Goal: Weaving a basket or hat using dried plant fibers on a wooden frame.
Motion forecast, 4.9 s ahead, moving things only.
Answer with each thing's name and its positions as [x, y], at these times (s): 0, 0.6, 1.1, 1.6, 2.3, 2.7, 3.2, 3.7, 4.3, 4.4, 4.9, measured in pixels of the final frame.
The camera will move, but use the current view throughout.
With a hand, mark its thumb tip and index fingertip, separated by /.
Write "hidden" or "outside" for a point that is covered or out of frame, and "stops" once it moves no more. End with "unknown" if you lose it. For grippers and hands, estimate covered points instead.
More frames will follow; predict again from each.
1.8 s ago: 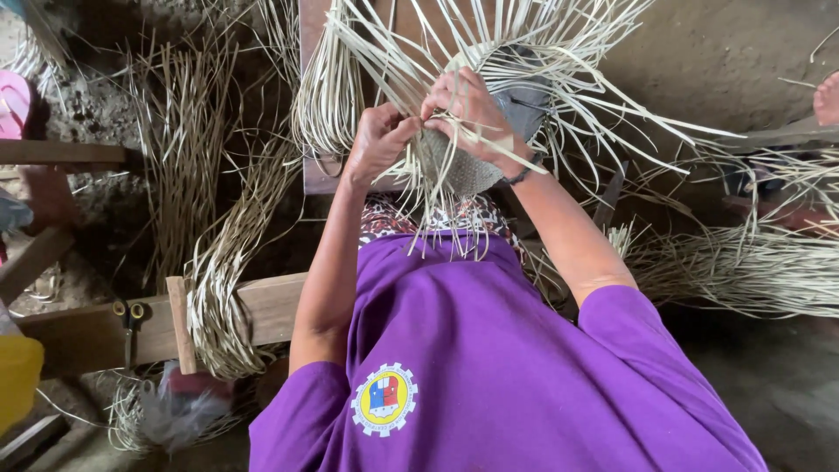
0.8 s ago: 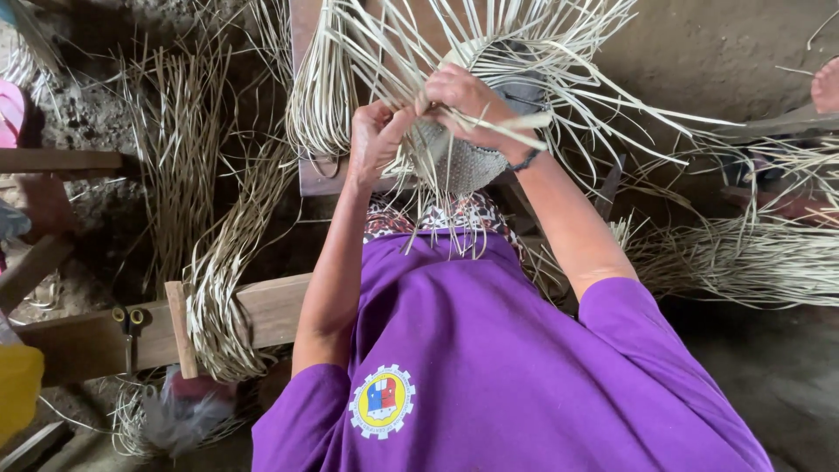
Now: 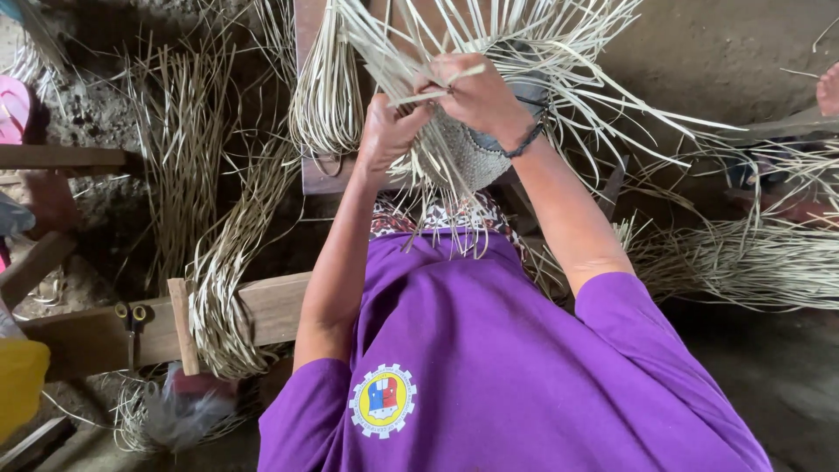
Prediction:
left hand: [428, 105]/[434, 110] [430, 118]/[433, 121] [426, 95]/[428, 112] [431, 107]/[424, 115] [434, 95]/[440, 103] [442, 91]/[435, 116] [444, 94]/[441, 112] [445, 83]/[438, 107] [446, 91]/[447, 94] [452, 90]/[451, 96] [451, 100]/[456, 100]
right hand: [420, 85]/[417, 93] [433, 81]/[426, 97] [431, 125]/[434, 115] [437, 104]/[440, 102] [429, 95]/[436, 93] [443, 96]/[435, 99] [444, 102]/[445, 103] [446, 95]/[450, 91] [438, 71]/[446, 65] [443, 78]/[454, 78] [455, 94]/[462, 90]

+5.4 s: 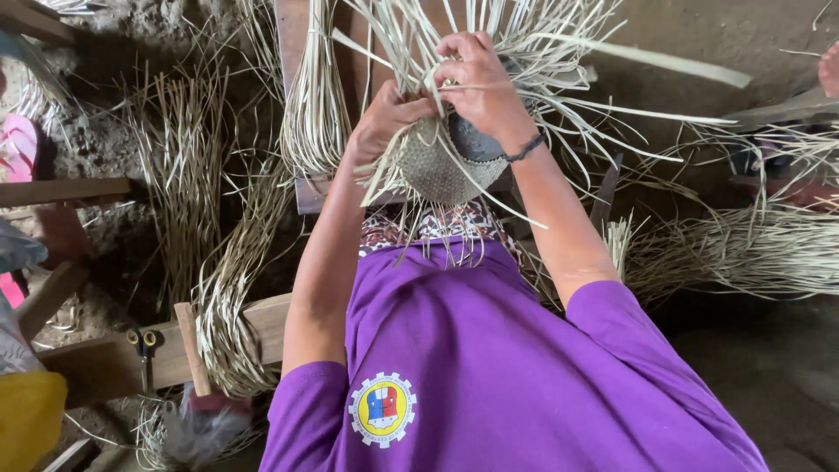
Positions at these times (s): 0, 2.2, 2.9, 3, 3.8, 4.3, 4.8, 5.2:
left hand: [442, 105]/[443, 107] [439, 102]/[431, 114] [430, 105]/[428, 121] [428, 112]/[407, 120] [434, 103]/[423, 118] [414, 104]/[419, 118] [396, 137]/[385, 153] [388, 140]/[391, 141]
right hand: [437, 96]/[440, 86] [459, 94]/[466, 118] [445, 122]/[414, 126] [442, 154]/[416, 175] [440, 96]/[446, 94] [359, 157]/[362, 160] [352, 208]/[344, 200] [455, 121]/[444, 69]

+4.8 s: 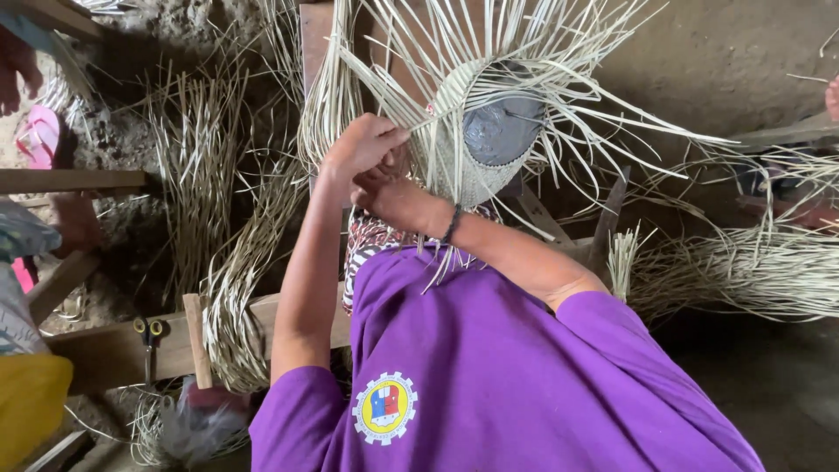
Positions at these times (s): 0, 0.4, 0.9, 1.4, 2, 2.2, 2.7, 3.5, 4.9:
left hand: [411, 136]/[399, 151] [404, 137]/[407, 139] [406, 137]/[410, 143] [403, 137]/[404, 138] [404, 135]/[408, 137] [403, 139]/[405, 140] [402, 140]/[408, 131] [414, 139]/[413, 135] [420, 124]/[427, 134]
right hand: [365, 203]/[357, 195] [469, 122]/[462, 71] [423, 69]/[426, 83] [454, 80]/[455, 94] [395, 131]/[403, 129] [396, 127]/[403, 127] [397, 129]/[405, 128] [412, 133]/[403, 131] [416, 120]/[421, 109]

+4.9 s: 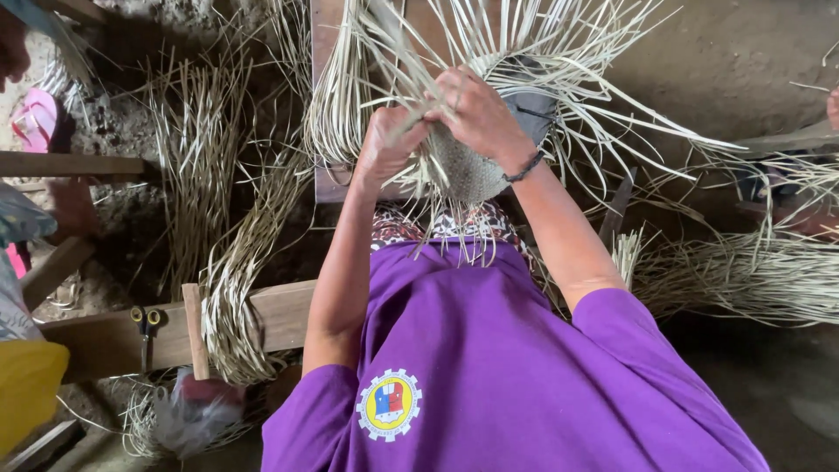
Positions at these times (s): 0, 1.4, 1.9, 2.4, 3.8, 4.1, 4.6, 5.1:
left hand: [432, 119]/[438, 129] [439, 109]/[447, 114] [443, 104]/[435, 128] [452, 103]/[434, 121] [456, 100]/[454, 112] [457, 104]/[463, 115] [468, 92]/[459, 110] [462, 100]/[460, 109]
right hand: [426, 115]/[431, 104] [462, 112]/[441, 108] [458, 120]/[446, 116] [454, 110]/[453, 109] [471, 104]/[467, 117] [470, 83]/[461, 94] [470, 104]/[468, 100] [469, 76]/[472, 79]

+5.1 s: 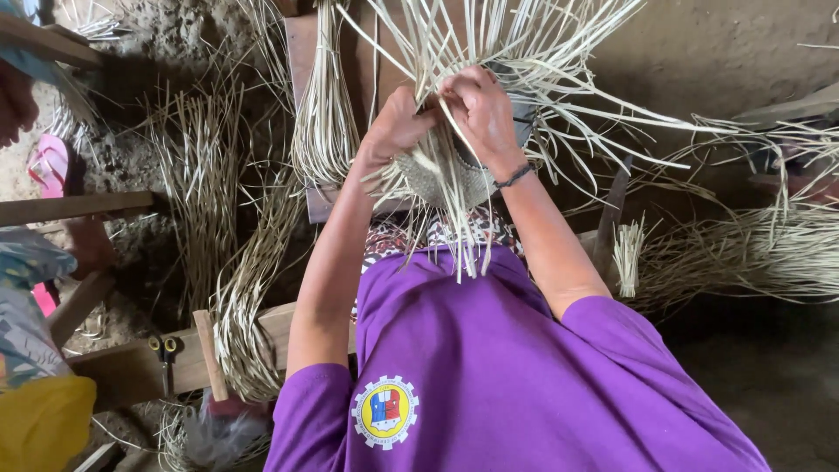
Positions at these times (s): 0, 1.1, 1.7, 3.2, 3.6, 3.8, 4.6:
left hand: [441, 113]/[440, 123] [445, 103]/[439, 113] [445, 108]/[439, 123] [404, 115]/[395, 122] [383, 118]/[374, 151] [400, 141]/[390, 161] [400, 148]/[398, 159]
right hand: [445, 89]/[447, 93] [484, 111]/[469, 113] [465, 116]/[484, 136] [370, 166]/[369, 164] [366, 214]/[361, 204] [363, 228]/[351, 211] [525, 121]/[505, 115]

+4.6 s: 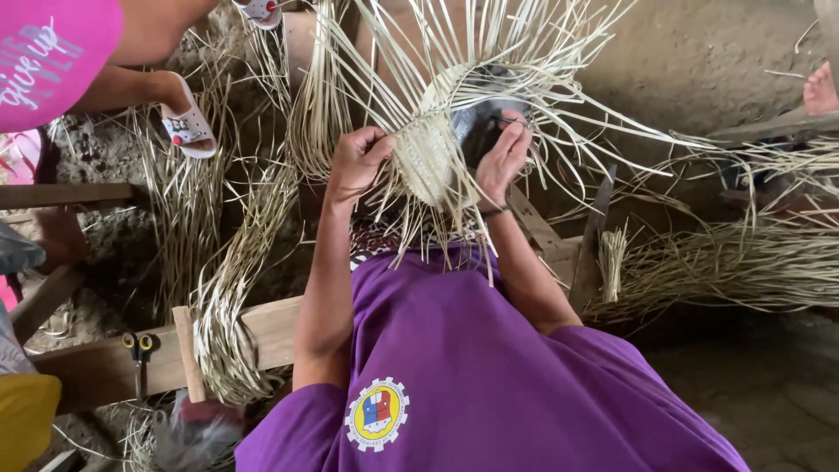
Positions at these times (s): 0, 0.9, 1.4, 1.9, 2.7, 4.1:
left hand: [397, 142]/[394, 153] [412, 173]/[413, 183] [401, 165]/[404, 171] [394, 164]/[401, 164] [392, 166]/[398, 165] [394, 168]/[396, 172]
right hand: [519, 121]/[501, 116] [536, 111]/[506, 112] [527, 106]/[503, 106] [443, 131]/[431, 117] [460, 174]/[418, 95] [393, 154]/[396, 144]

